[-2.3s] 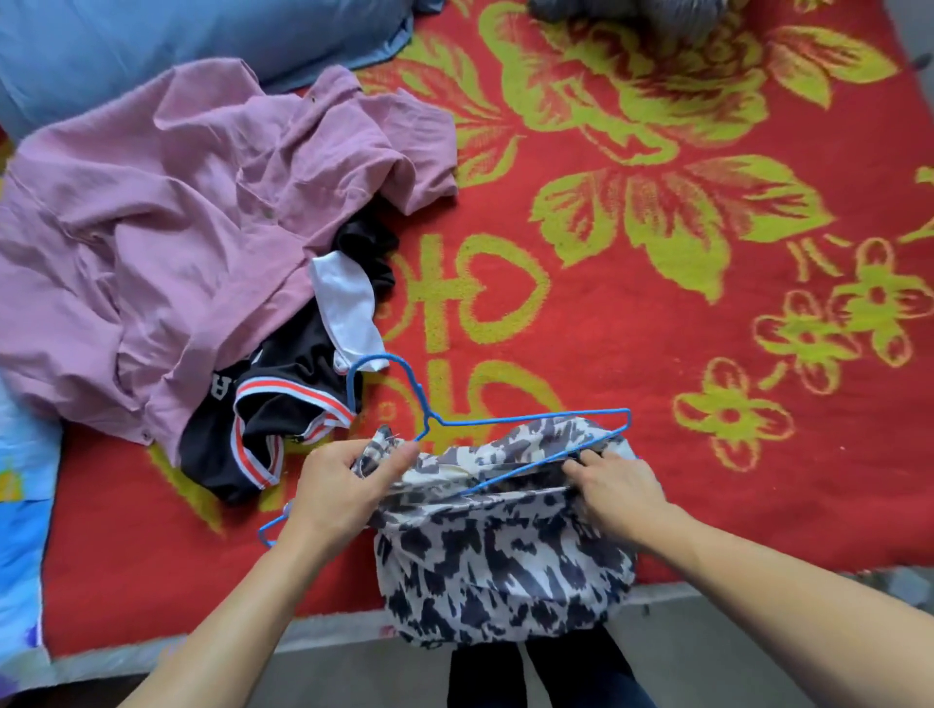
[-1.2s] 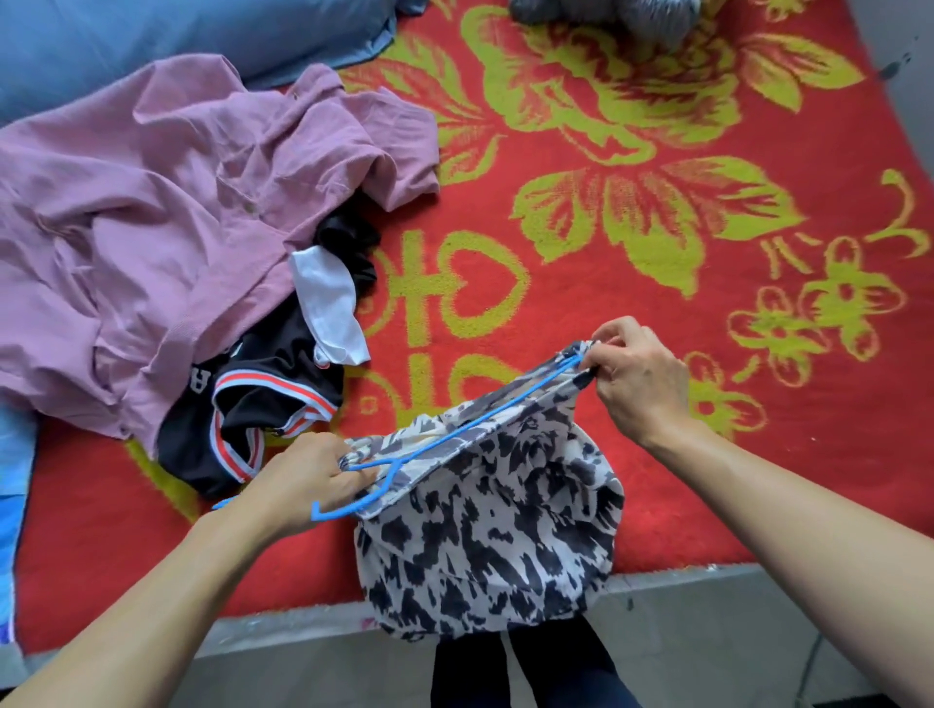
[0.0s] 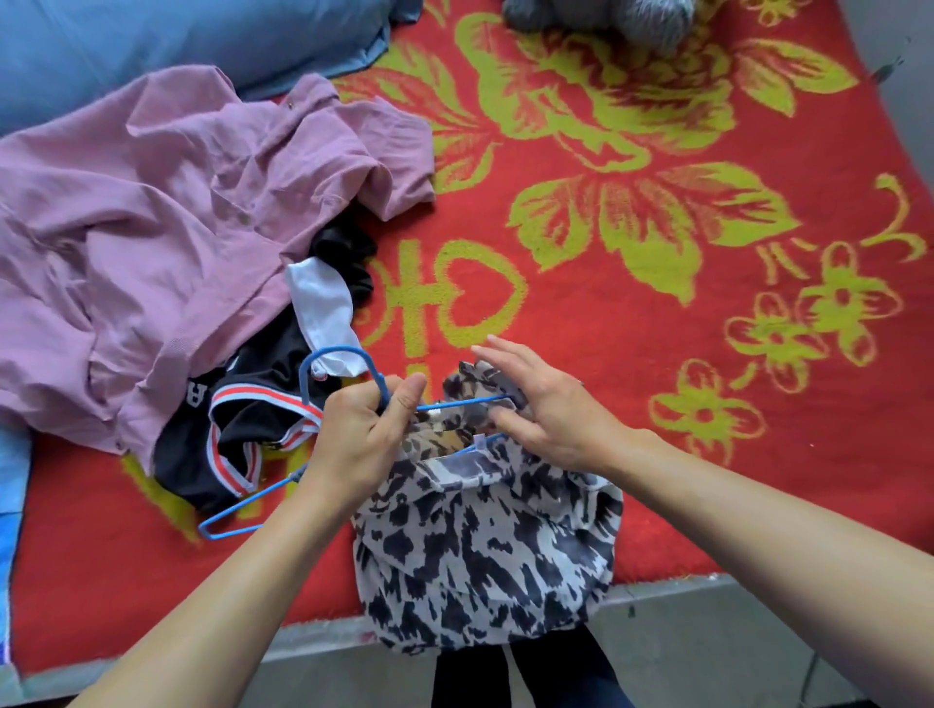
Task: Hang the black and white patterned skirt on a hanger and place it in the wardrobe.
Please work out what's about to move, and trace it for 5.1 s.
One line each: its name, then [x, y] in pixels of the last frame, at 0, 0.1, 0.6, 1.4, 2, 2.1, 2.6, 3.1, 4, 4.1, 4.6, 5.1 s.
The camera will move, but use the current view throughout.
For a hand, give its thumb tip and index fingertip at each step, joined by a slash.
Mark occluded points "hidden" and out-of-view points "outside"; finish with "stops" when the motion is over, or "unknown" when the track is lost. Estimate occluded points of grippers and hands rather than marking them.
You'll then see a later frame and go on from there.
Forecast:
black and white patterned skirt: [486, 533] [486, 534] [473, 528] [469, 527] [433, 521] [417, 505] [303, 251] hidden hidden hidden hidden hidden
blue wire hanger: [394, 409] [396, 406] [325, 388] [304, 448] [295, 363] [230, 340] hidden hidden hidden hidden hidden hidden
left hand: [425, 370]/[407, 426] [422, 377]/[410, 418] [318, 364]/[316, 404] [295, 427]/[285, 462] [270, 311]/[237, 390] [190, 256]/[161, 361] unknown
right hand: [493, 408]/[469, 357] [494, 398]/[480, 385] [546, 359]/[550, 347] [518, 407]/[519, 421] [473, 307]/[448, 265] [465, 271]/[444, 222] unknown

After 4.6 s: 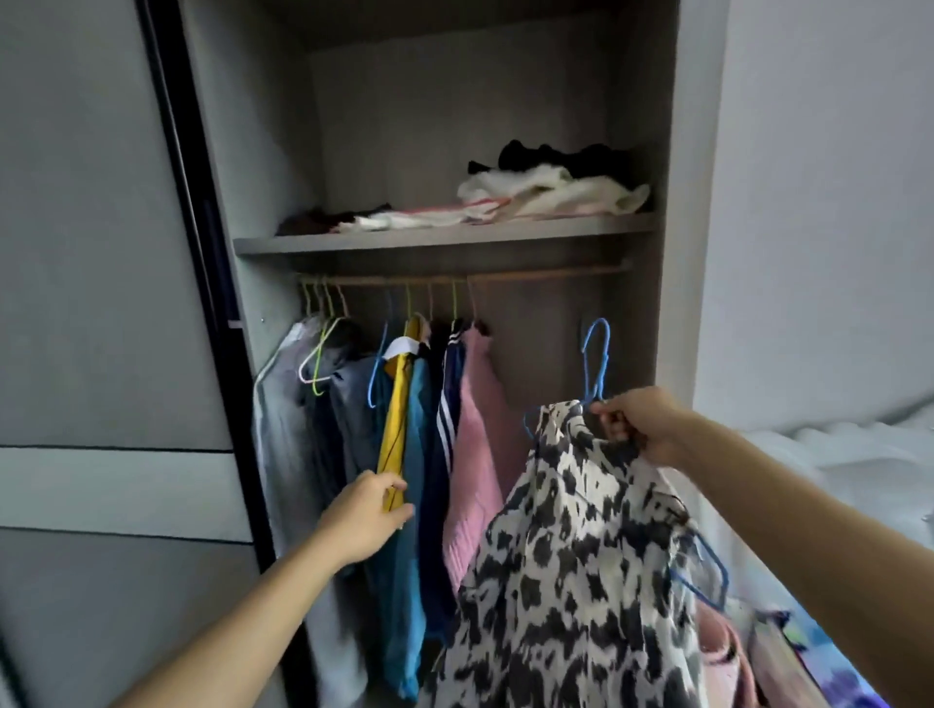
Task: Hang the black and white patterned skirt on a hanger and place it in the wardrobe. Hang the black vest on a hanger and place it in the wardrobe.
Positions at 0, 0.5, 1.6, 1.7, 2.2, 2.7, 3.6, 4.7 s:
black and white patterned skirt: [576, 584] [522, 415] [496, 403] [496, 403] [496, 403] hidden hidden hidden
blue wire hanger: [593, 401] [517, 293] [490, 323] [490, 323] [490, 323] hidden hidden hidden
blue wire hanger: [642, 369] [642, 369] [568, 312] [570, 299] [625, 352] outside hidden hidden
left hand: [413, 502]/[406, 484] [446, 383]/[440, 372] [488, 344]/[494, 340] [488, 346]/[494, 341] [555, 365]/[560, 368] outside outside outside
right hand: [603, 415]/[598, 415] [522, 300]/[513, 296] [574, 317]/[576, 319] [578, 302]/[580, 305] [643, 358]/[637, 364] outside unknown

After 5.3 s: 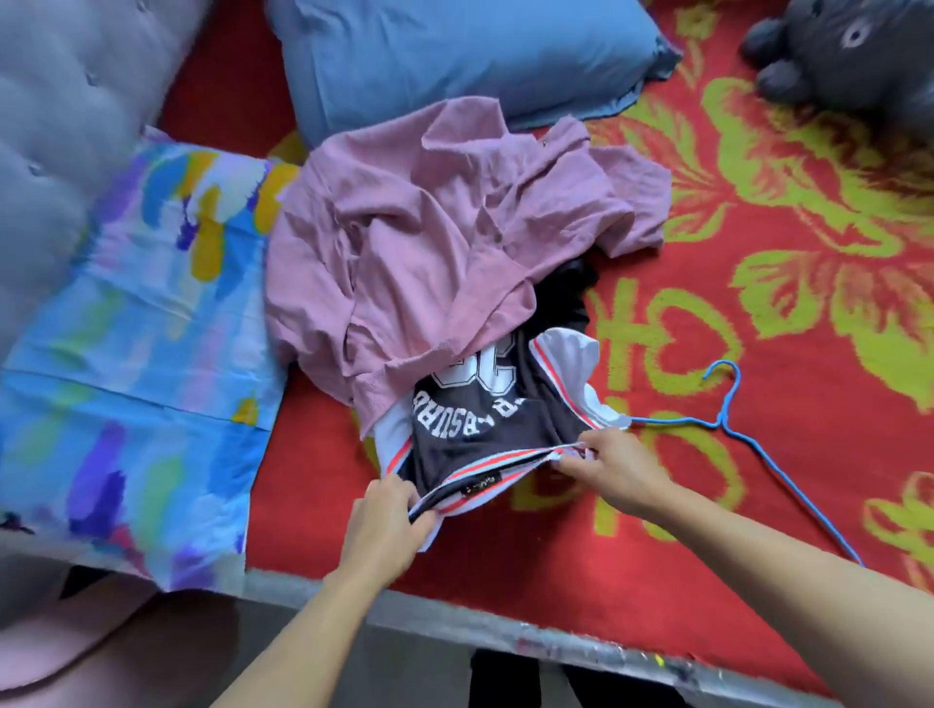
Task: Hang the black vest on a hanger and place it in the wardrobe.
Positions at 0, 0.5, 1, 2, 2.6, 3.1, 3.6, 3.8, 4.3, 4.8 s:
blue wire hanger: [721, 426] [721, 426] [721, 426] [716, 433] [876, 247] [769, 333] [653, 374] [639, 395] [556, 395] [504, 439]
black jersey vest with white sleeves: [489, 409] [482, 262] [530, 323] [536, 488] [542, 444] [525, 447] [521, 457] [519, 460] [526, 463] [505, 461]
left hand: [433, 506]/[413, 520] outside outside [528, 457]/[523, 467] [534, 379]/[533, 377] [499, 373]/[499, 395] [549, 370]/[524, 410] [555, 387]/[536, 419] [568, 411]/[508, 446] [525, 450]/[453, 488]
right hand: [554, 458]/[592, 474] outside unknown

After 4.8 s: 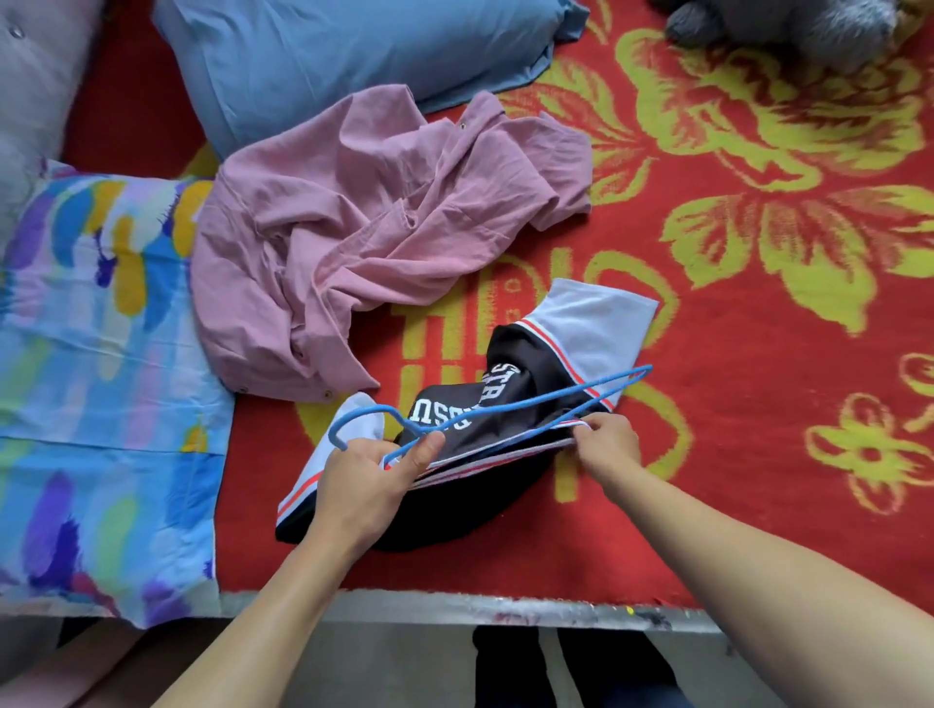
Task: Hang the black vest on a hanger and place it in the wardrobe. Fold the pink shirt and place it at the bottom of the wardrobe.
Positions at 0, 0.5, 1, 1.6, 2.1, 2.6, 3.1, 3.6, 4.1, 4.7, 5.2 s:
black jersey vest with white sleeves: [467, 445] [463, 446] [404, 405] hidden hidden hidden hidden hidden hidden hidden hidden
left hand: [440, 442]/[380, 489] [437, 450]/[401, 480] [83, 290]/[156, 308] unknown
right hand: [574, 429]/[568, 438] [539, 407]/[531, 387] [482, 106]/[578, 185] unknown

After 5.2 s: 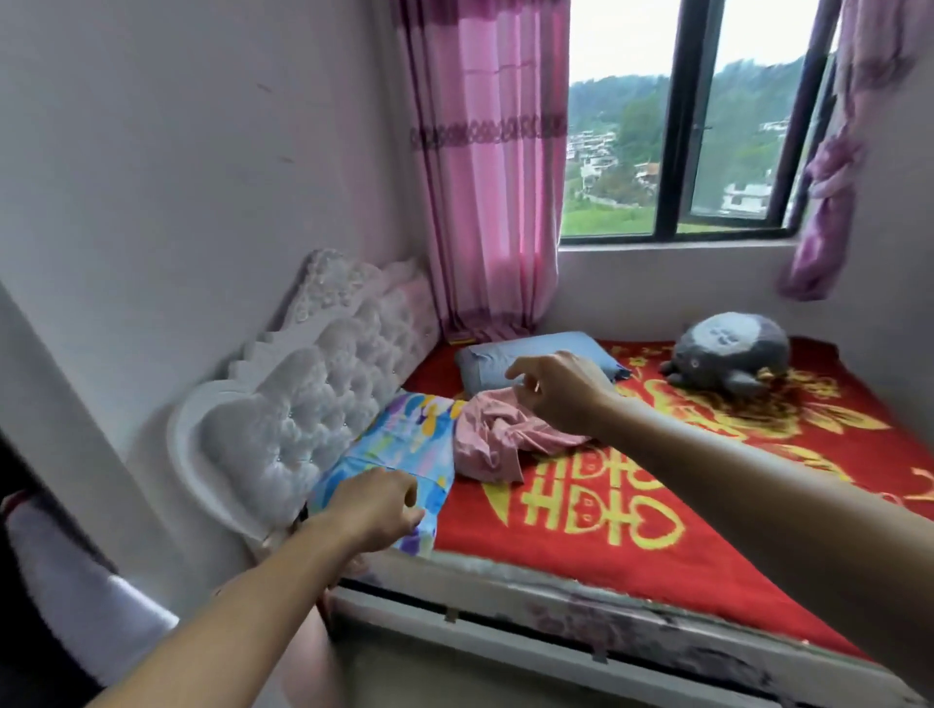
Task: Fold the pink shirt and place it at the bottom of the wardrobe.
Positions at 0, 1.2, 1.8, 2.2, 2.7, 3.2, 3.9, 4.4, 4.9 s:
pink shirt: [504, 434] [504, 434] [521, 429] [535, 437] [532, 428] [526, 423] [538, 374] [621, 375] [667, 427]
left hand: [426, 506]/[413, 503] [516, 413]/[510, 413] [513, 458]/[506, 457] [499, 501]/[504, 500] [489, 492]/[496, 490] [487, 470]/[476, 468] [479, 313]/[471, 325] [568, 266]/[550, 270] [589, 366]/[579, 372]
right hand: [517, 385]/[504, 374] [589, 391]/[588, 393] [570, 472]/[569, 474] [529, 453]/[516, 444] [540, 464]/[535, 455] [538, 458]/[537, 462] [578, 297]/[601, 303] [728, 261]/[749, 257] [759, 369]/[755, 374]

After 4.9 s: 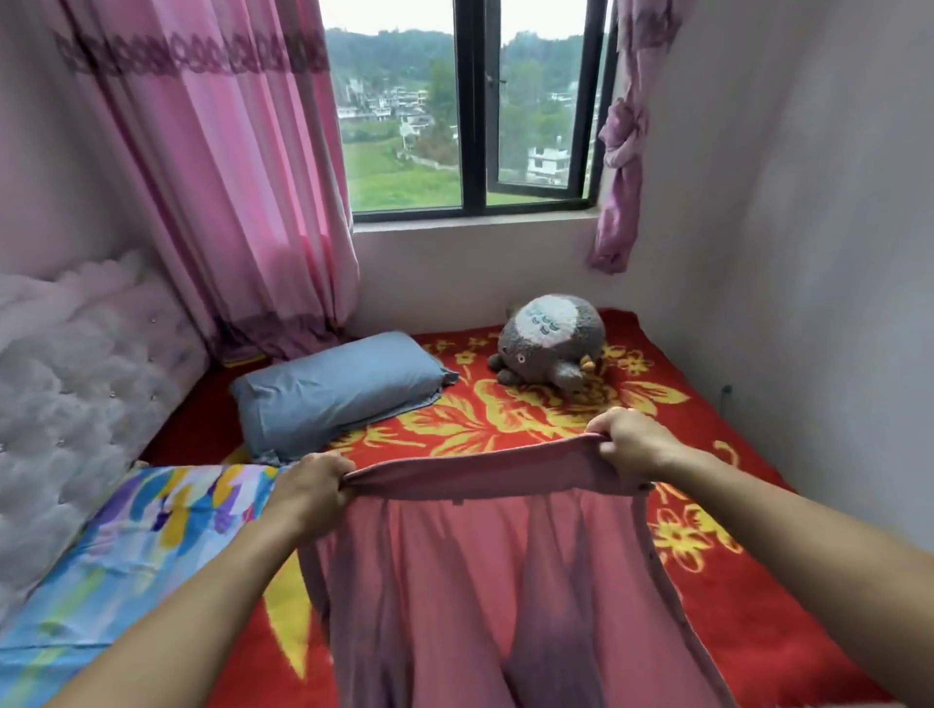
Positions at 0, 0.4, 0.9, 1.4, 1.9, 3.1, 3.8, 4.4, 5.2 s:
pink shirt: [489, 584] [480, 526] [507, 574] [540, 579] [538, 571] [518, 581] [508, 533] [486, 342] [482, 466]
left hand: [356, 483]/[341, 495] [402, 453]/[405, 455] [498, 520]/[499, 516] [548, 517]/[559, 515] [496, 489]/[491, 476] [449, 522]/[453, 523] [450, 481]/[464, 471] [438, 271]/[418, 255] [437, 542]/[446, 541]
right hand: [605, 448]/[600, 458] [554, 431]/[554, 440] [615, 576]/[617, 576] [662, 598]/[660, 599] [592, 552]/[592, 539] [562, 516]/[565, 506] [563, 467]/[555, 461] [535, 267]/[533, 257] [549, 514]/[547, 511]

